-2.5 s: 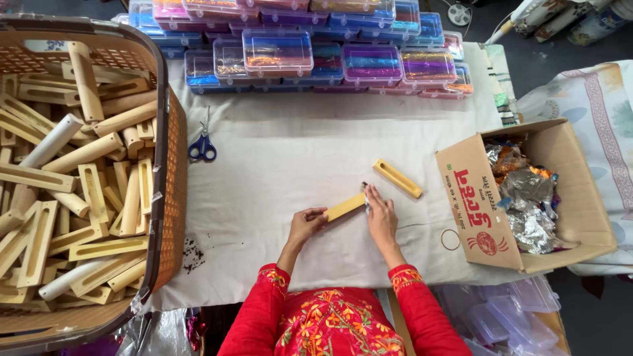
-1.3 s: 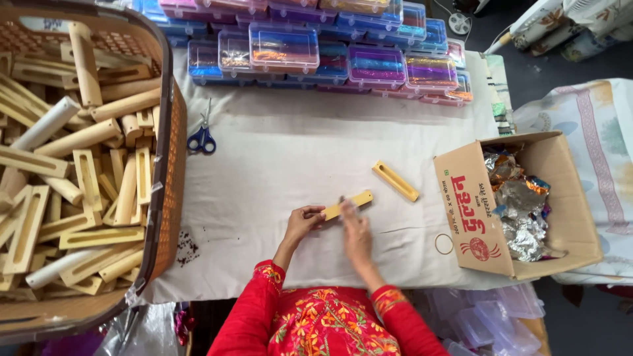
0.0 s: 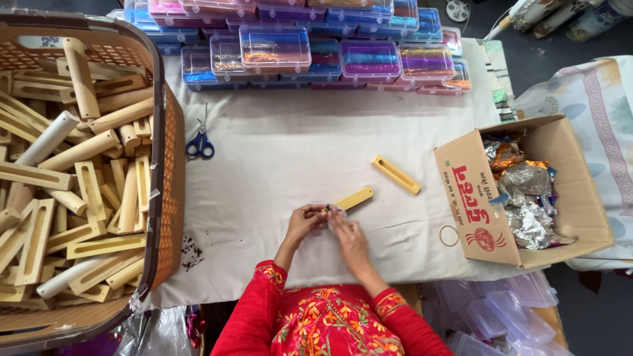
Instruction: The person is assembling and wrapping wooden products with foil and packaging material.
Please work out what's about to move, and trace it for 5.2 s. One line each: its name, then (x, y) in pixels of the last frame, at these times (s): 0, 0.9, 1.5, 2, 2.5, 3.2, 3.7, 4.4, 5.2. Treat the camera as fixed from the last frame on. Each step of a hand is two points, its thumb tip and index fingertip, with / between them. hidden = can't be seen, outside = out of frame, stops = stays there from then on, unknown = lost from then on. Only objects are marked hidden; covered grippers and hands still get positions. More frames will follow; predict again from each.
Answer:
slotted wooden half piece: (350, 202) (347, 207) (348, 206) (349, 209) (350, 204) (343, 207) (345, 205) (344, 202) (341, 211)
crumpled patterned cloth rag: (331, 211) (371, 206) (333, 216) (326, 222) (324, 211) (363, 204) (367, 195) (369, 190) (443, 201)
left hand: (324, 212)/(326, 206) (329, 219)/(321, 202) (322, 213)/(325, 208) (321, 214)/(325, 209) (320, 213)/(324, 209) (323, 211)/(326, 206) (328, 221)/(328, 206) (320, 212)/(324, 217) (318, 220)/(318, 196)
right hand: (343, 235)/(330, 211) (369, 215)/(376, 199) (343, 230)/(333, 213) (331, 227)/(329, 215) (339, 225)/(330, 207) (371, 215)/(359, 195) (372, 211)/(365, 192) (374, 205)/(369, 185) (391, 188)/(404, 167)

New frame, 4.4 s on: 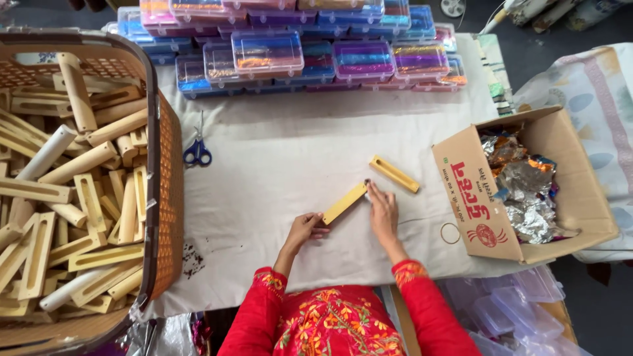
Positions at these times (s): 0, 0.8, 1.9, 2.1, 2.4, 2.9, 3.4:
slotted wooden half piece: (344, 203) (340, 212) stops
slotted wooden half piece: (395, 174) (394, 171) (342, 211) stops
crumpled patterned cloth rag: (369, 190) (444, 198) stops
left hand: (320, 213)/(325, 218) (318, 221)/(317, 197) (321, 215)/(319, 209) (326, 224)/(318, 204) (321, 228)/(322, 206) (320, 223)/(321, 199) (319, 224)/(320, 200)
right hand: (374, 205)/(369, 184) (391, 187)/(403, 166) (351, 216)/(356, 199) (350, 220)/(356, 195) (354, 219)/(354, 202) (401, 210)/(417, 199) (379, 211)/(396, 190)

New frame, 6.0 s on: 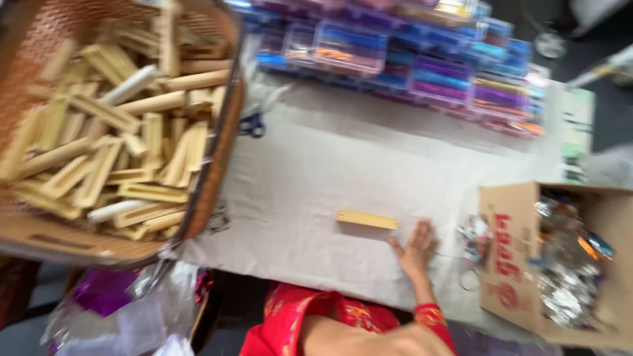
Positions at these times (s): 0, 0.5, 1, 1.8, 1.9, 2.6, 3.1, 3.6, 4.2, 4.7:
copper-brown and silver foil sheet: hidden hidden (517, 268) (539, 276) (558, 278) (470, 275) (446, 254) (336, 244) (372, 242) (386, 237)
magenta and silver foil sheet: hidden hidden hidden hidden hidden (543, 295) (512, 295) (626, 276) (549, 247) (599, 264)
orange foil sheet: hidden hidden outside outside outside hidden hidden hidden hidden (602, 231)
left hand: outside (395, 290)/(413, 261) (369, 296)/(380, 255) (361, 289)/(378, 248) (362, 289)/(378, 247) (455, 276)/(457, 239) (421, 221)/(424, 208) (340, 202)/(342, 196) (388, 216)/(385, 209) (404, 209)/(406, 200)
right hand: (389, 238)/(422, 219) (403, 273)/(403, 266) (545, 287)/(551, 279) (589, 273)/(600, 265) (605, 270)/(615, 263) (478, 243)/(484, 235) (567, 285)/(578, 288) (563, 234)/(569, 228) (490, 244)/(523, 211) (598, 257)/outside

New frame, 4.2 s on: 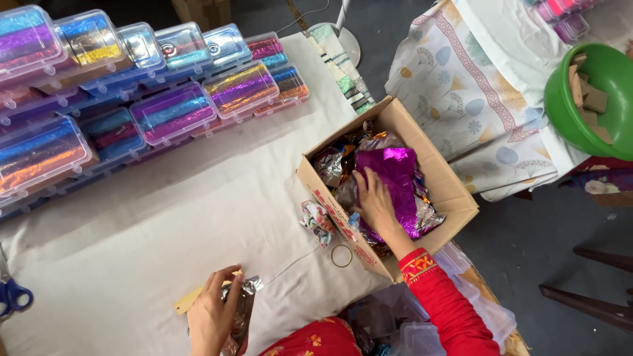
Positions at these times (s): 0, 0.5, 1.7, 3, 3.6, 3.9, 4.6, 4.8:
copper-brown and silver foil sheet: (240, 314) (242, 305) (321, 235) (314, 228) (306, 223) (311, 228) (335, 242) (324, 242)
magenta and silver foil sheet: (392, 185) (418, 182) (377, 191) (361, 185) (357, 187) (360, 190) (358, 173) (358, 168)
orange foil sheet: hidden (401, 158) (380, 151) (365, 156) (356, 154) (358, 155) (390, 170) hidden
left hand: (239, 277)/(236, 270) (243, 264)/(242, 252) (342, 177)/(339, 155) (326, 173)/(323, 152) (318, 168)/(310, 145) (322, 167)/(313, 145) (352, 184)/(343, 157) (347, 168)/(325, 148)
right hand: (357, 213)/(356, 172) (415, 176)/(431, 151) (411, 191)/(409, 179) (374, 204)/(369, 185) (381, 198)/(377, 181) (373, 199)/(360, 176) (364, 207)/(373, 179) (359, 207)/(359, 188)

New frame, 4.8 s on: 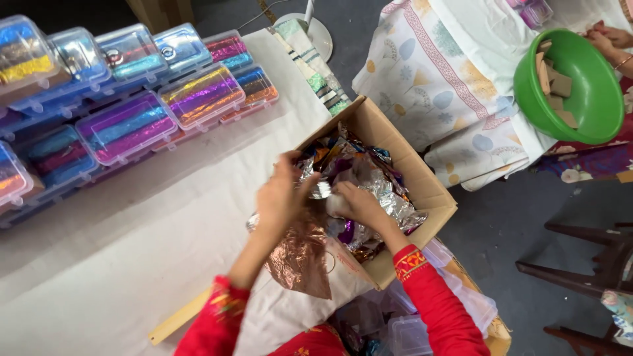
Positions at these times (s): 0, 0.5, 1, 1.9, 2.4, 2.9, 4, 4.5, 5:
copper-brown and silver foil sheet: (299, 255) (238, 299) (193, 348) outside outside outside outside (172, 339) (196, 314)
left hand: (317, 175)/(293, 155) (200, 266)/(198, 256) outside/(126, 341) outside (103, 352)/(117, 346) (103, 348)/(103, 334) (124, 341)/(114, 324) (117, 324)/(122, 316) (178, 345)/(172, 331)
right hand: (336, 210)/(334, 190) (287, 260)/(292, 231) (200, 314)/(198, 303) outside (182, 328)/(177, 300) (178, 307)/(175, 291) (198, 301)/(199, 291) (186, 270)/(187, 261) (180, 256)/(177, 247)

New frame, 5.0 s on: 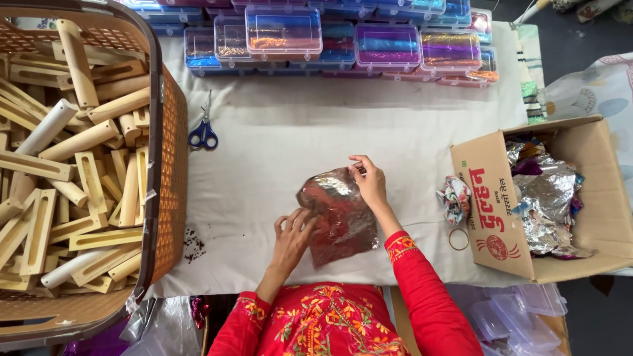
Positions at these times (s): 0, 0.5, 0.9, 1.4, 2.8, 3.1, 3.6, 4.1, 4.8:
slotted wooden half piece: (330, 233) (330, 233) (366, 217) (380, 213) (330, 246) (339, 243) (339, 246) (349, 247) hidden
copper-brown and silver foil sheet: (338, 216) (331, 210) (329, 210) (325, 207) (331, 203) (331, 217) stops
left hand: (311, 230)/(316, 217) (311, 227)/(301, 204) (303, 223)/(292, 202) (313, 236)/(308, 218) (307, 231)/(301, 219) (301, 233)/(297, 219) (318, 244)/(306, 222) (302, 231)/(303, 224) (313, 230)/(310, 219)
right hand: (351, 166)/(352, 158) (372, 188)/(371, 175) (361, 217)/(367, 193) (381, 219)/(390, 207) (341, 229)/(342, 212) (342, 225)/(350, 209) (347, 227)/(353, 212) (341, 242)/(349, 216) (345, 218)/(349, 212)

